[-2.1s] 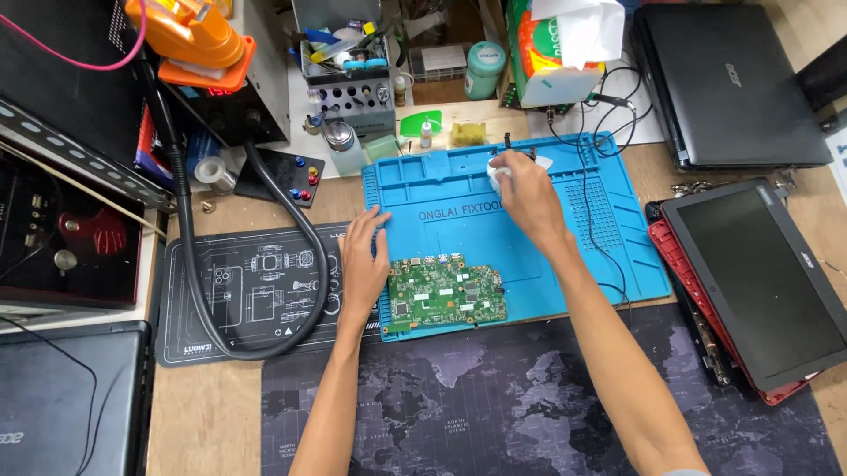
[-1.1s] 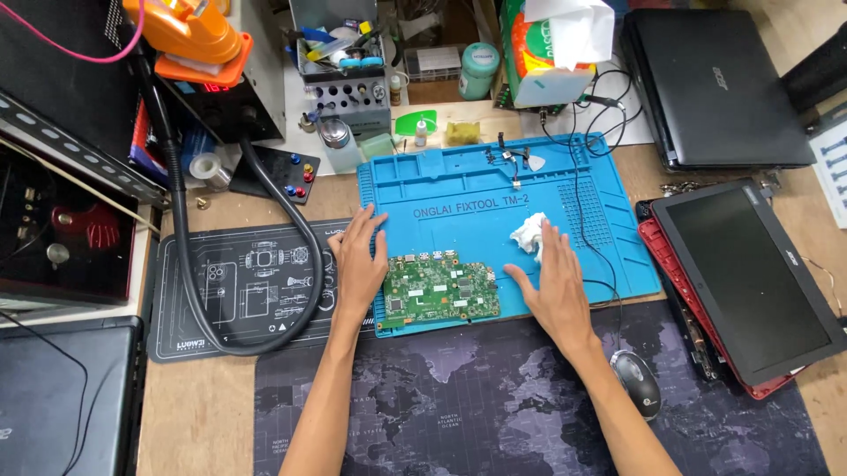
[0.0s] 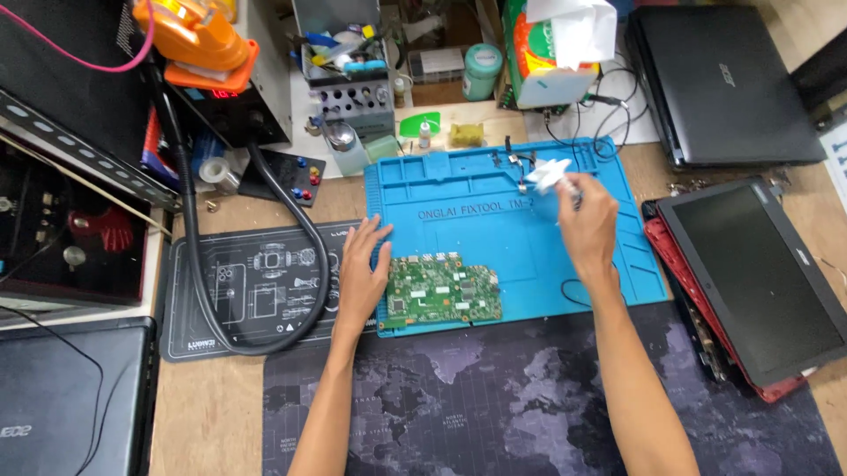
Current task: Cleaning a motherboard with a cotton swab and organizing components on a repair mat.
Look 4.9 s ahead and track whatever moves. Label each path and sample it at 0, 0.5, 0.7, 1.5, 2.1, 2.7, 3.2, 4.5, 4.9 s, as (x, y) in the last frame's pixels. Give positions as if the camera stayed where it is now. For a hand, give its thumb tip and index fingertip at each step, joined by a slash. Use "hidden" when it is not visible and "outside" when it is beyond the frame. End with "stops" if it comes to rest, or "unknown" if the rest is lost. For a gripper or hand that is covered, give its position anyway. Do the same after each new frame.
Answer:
blue toothbrush: hidden hidden hidden (532, 218) (541, 166) (549, 185) (558, 205) (475, 222) (527, 235)
left hand: (390, 243)/(395, 227) (385, 240)/(391, 224) (384, 239)/(392, 224) (383, 241)/(390, 227) (386, 242)/(394, 229) (387, 243)/(395, 230) (386, 243)/(395, 231) (384, 242)/(394, 229) (419, 260)/(409, 231)
right hand: (558, 186)/(562, 178) (373, 131)/(361, 121) (329, 110)/(312, 89) (553, 191)/(561, 166) (521, 196)/(540, 194) (568, 195)/(557, 182) (571, 212)/(566, 210) (488, 223)/(470, 216) (540, 242)/(528, 231)

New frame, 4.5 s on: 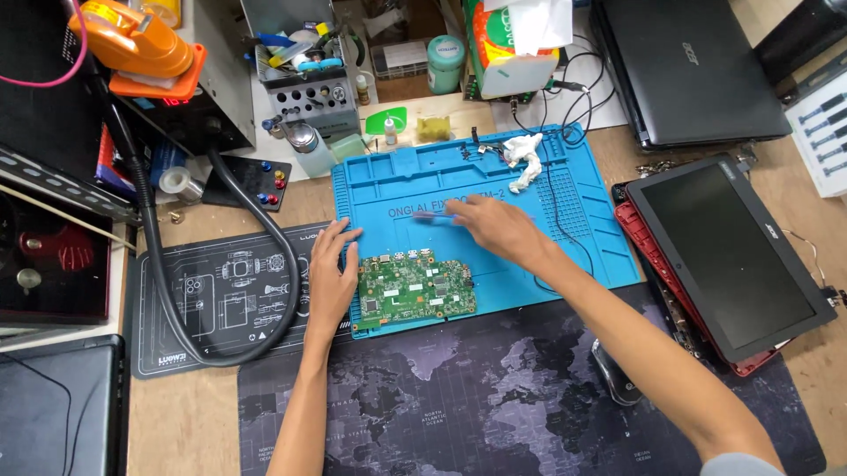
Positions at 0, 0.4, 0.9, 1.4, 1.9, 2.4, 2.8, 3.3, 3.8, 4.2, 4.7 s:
green motherboard: (414, 288) (414, 288) (417, 295) (314, 269) (336, 251) (350, 238) (330, 236) (323, 236) (318, 246) stops
blue toothbrush: (446, 218) (498, 229) (465, 227) (412, 265) (403, 234) (430, 209) (441, 242) (434, 253) (433, 208) (462, 220) (451, 266)
left hand: (353, 244)/(364, 230) (389, 260)/(379, 232) (416, 333)/(412, 268) (313, 315)/(288, 260) (330, 296)/(311, 241) (355, 275)/(320, 223) (343, 262)/(299, 229) (353, 262)/(337, 244) (360, 269)/(378, 248) (366, 271)/(384, 254) (369, 270)/(387, 258)
right hand: (458, 218)/(441, 212) (511, 236)/(499, 225) (469, 242)/(462, 229) (436, 264)/(421, 264) (411, 240)/(402, 231) (438, 221)/(432, 213) (456, 251)/(443, 246) (448, 256)/(439, 253) (443, 216)/(434, 213) (469, 238)/(461, 233) (464, 275)/(458, 273)

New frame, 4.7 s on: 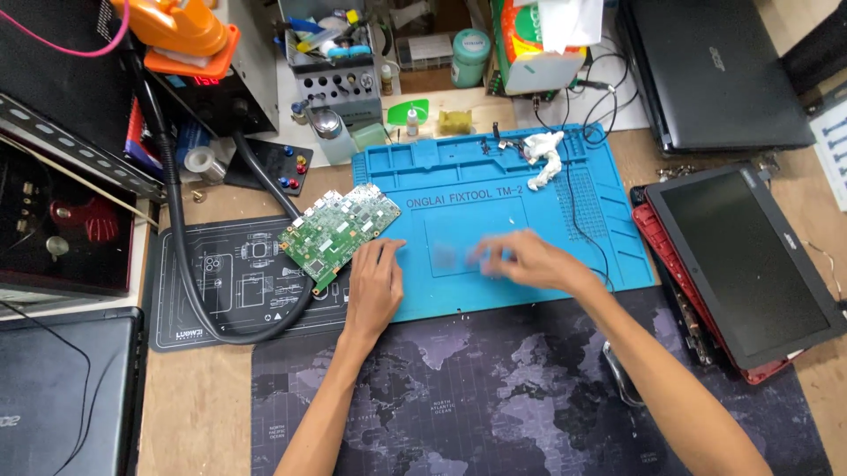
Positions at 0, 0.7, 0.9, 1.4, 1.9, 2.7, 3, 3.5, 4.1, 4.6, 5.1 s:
blue toothbrush: (468, 258) (461, 225) (481, 212) (439, 248) (464, 254) (455, 232) (470, 223) (434, 285) (459, 268) (461, 272) (457, 343)
left hand: (386, 259)/(405, 247) (386, 258)/(405, 245) (386, 259)/(403, 245) (385, 260)/(404, 244) (384, 261)/(405, 246) (384, 259)/(405, 246) (386, 259)/(404, 245) (384, 261)/(404, 243) (376, 262)/(399, 236) (380, 259)/(402, 238) (372, 249)/(390, 233)
right hand: (481, 268)/(475, 266) (469, 242)/(457, 235) (484, 227)/(475, 216) (453, 253)/(444, 247) (475, 257)/(467, 254) (463, 240)/(453, 234) (476, 231)/(465, 224) (450, 286)/(438, 287) (471, 276)/(463, 270) (475, 281)/(463, 278) (460, 345)/(451, 350)

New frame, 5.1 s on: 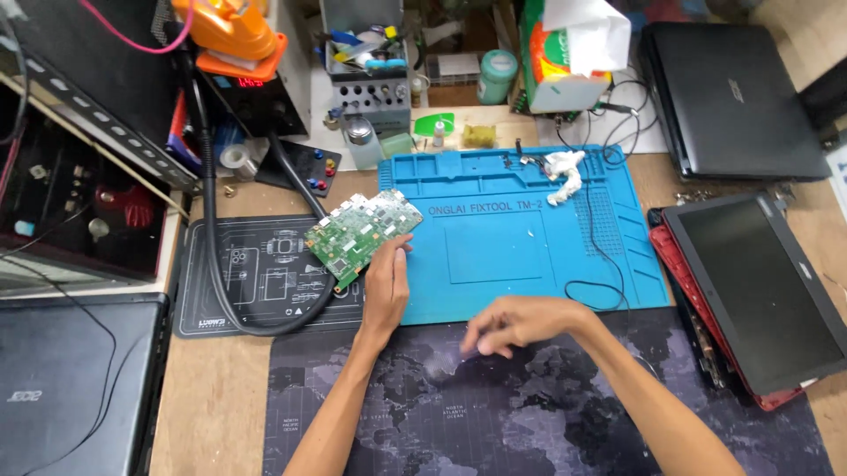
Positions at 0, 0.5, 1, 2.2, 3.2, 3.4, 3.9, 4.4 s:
blue toothbrush: (474, 349) (474, 266) (499, 358) (528, 231) (582, 299) (575, 229) (558, 266) (550, 251)
left hand: (396, 252)/(413, 238) (386, 254)/(409, 239) (421, 263)/(431, 254) (475, 263)/(476, 245) (461, 264)/(476, 247) stops
right hand: (477, 350)/(467, 355) (487, 274)/(475, 270) (519, 355)/(509, 359) (540, 234)/(533, 230) (599, 301)/(603, 302) (588, 239)/(584, 238) (575, 272)/(567, 275) (562, 264)/(555, 259)

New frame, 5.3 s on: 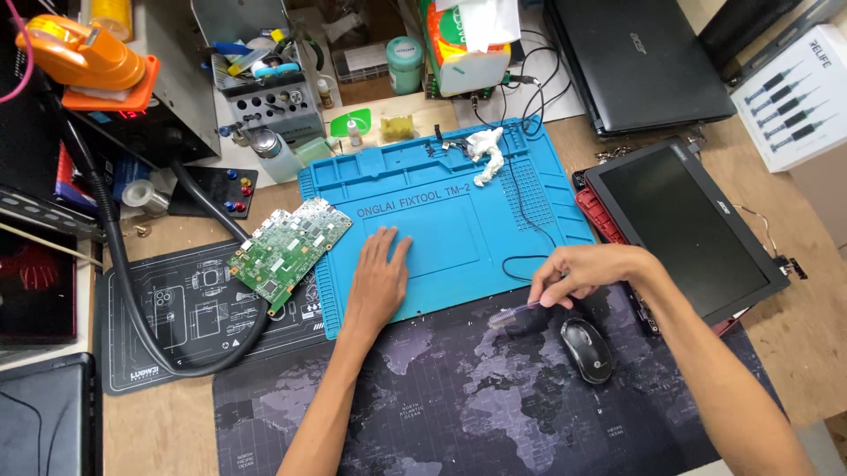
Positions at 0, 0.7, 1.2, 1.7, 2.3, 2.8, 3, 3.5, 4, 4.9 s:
blue toothbrush: (523, 311) (528, 299) (519, 210) (533, 216) (549, 204) (536, 220) (540, 203) (546, 191) (534, 206) (580, 191)
right hand: (542, 305)/(540, 306) (536, 303)/(534, 305) (530, 224)/(523, 221) (549, 222)/(547, 223) (559, 215)/(558, 218) (551, 226)/(544, 224) (547, 216)/(543, 212) (554, 204)/(551, 203) (538, 217)/(536, 216) (573, 208)/(589, 198)

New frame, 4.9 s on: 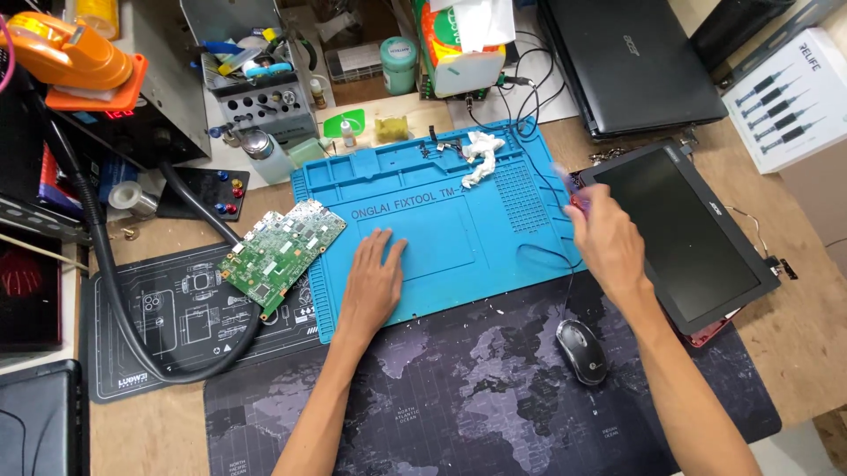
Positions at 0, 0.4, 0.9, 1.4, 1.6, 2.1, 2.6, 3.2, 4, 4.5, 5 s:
blue toothbrush: (574, 192) (502, 216) (493, 214) (497, 212) (525, 305) (463, 201) (517, 302) (558, 273) (550, 278) (509, 305) (550, 233)
right hand: (568, 208)/(584, 198) (516, 220)/(515, 224) (505, 221)/(504, 221) (513, 221)/(508, 221) (537, 298)/(537, 304) (472, 209)/(470, 210) (543, 303)/(540, 305) (571, 293)/(561, 292) (570, 297)/(562, 295) (532, 317)/(524, 317) (562, 246)/(555, 241)

